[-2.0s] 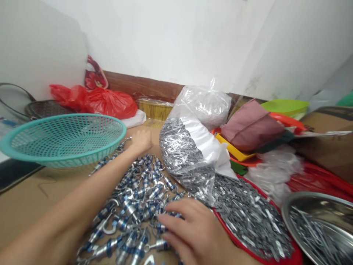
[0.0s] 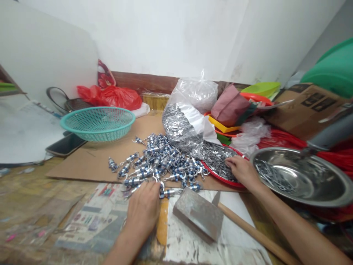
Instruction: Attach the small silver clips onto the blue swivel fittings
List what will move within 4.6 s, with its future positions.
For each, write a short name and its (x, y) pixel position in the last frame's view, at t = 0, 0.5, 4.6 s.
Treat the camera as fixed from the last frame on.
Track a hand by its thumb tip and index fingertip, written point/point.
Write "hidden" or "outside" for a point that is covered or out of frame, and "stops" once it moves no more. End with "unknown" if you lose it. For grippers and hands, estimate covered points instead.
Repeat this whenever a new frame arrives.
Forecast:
left hand: (158, 193)/(160, 188) (148, 191)/(152, 172) (197, 224)/(174, 206)

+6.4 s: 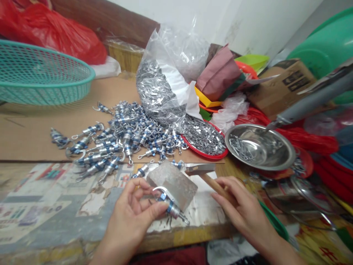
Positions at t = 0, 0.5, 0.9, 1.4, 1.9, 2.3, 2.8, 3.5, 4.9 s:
wooden-handled hammer: (216, 187) (200, 207) (209, 182) (235, 197) stops
blue and silver swivel fitting: (170, 206) (170, 206) (170, 207) (175, 202) (171, 198) (175, 205) (174, 204) (169, 205) (169, 204)
left hand: (167, 200)/(147, 189) (169, 201)/(148, 187) (163, 203)/(166, 202) (169, 204)/(172, 206) (171, 204)/(174, 188) (166, 203)/(172, 203) (164, 207)/(172, 208) (170, 196)/(155, 175) (168, 198)/(151, 175)
right hand: (214, 195)/(209, 185) (217, 219)/(195, 197) (205, 180)/(198, 174) (202, 139)/(200, 141) (180, 197)/(171, 200) (184, 218)/(176, 212) (190, 220)/(176, 215) (200, 144)/(200, 142) (187, 195)/(172, 196)

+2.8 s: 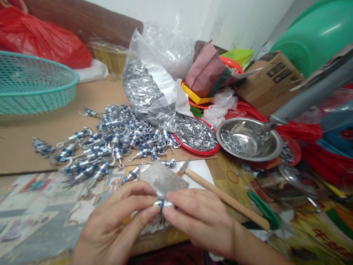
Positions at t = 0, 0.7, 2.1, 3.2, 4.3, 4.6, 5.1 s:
wooden-handled hammer: (221, 194) (221, 194) (221, 194) (221, 194) (199, 181) (211, 182) (188, 198)
left hand: (152, 208)/(160, 208) (159, 196)/(145, 176) (158, 198)/(141, 177) stops
right hand: (177, 218)/(164, 214) (192, 141)/(193, 139) (177, 194)/(163, 196) (164, 193)/(153, 196) (202, 181)/(201, 173) (209, 193)/(202, 181) (209, 216)/(187, 192)

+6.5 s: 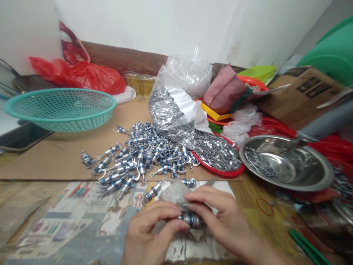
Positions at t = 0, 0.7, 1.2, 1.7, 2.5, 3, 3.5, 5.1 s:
wooden-handled hammer: (215, 188) (215, 188) (215, 188) (215, 188) (215, 188) (215, 188) (215, 188) (233, 218)
blue and silver swivel fitting: (189, 219) (176, 226) (174, 229) (172, 232) (178, 222) (178, 223) (177, 224) (170, 221)
left hand: (184, 220)/(184, 218) (169, 221)/(175, 229) unknown
right hand: (196, 198)/(187, 198) (192, 253)/(176, 246) unknown

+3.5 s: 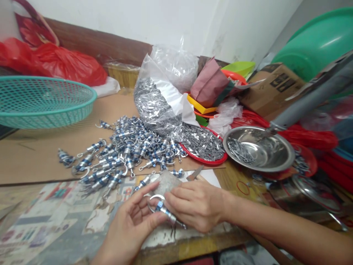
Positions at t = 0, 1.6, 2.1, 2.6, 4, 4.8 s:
wooden-handled hammer: (197, 175) (215, 200) (225, 198) stops
blue and silver swivel fitting: (166, 212) (159, 210) outside outside hidden hidden
blue and silver swivel fitting: (66, 158) (66, 158) (66, 158) (95, 148) (173, 216) (172, 220)
left hand: (167, 209)/(159, 184) (144, 209)/(135, 183) unknown
right hand: (175, 214)/(169, 205) (222, 215)/(212, 192) (216, 167)/(212, 163) (208, 146)/(206, 146) (189, 245)/(169, 237) (204, 163)/(197, 160)

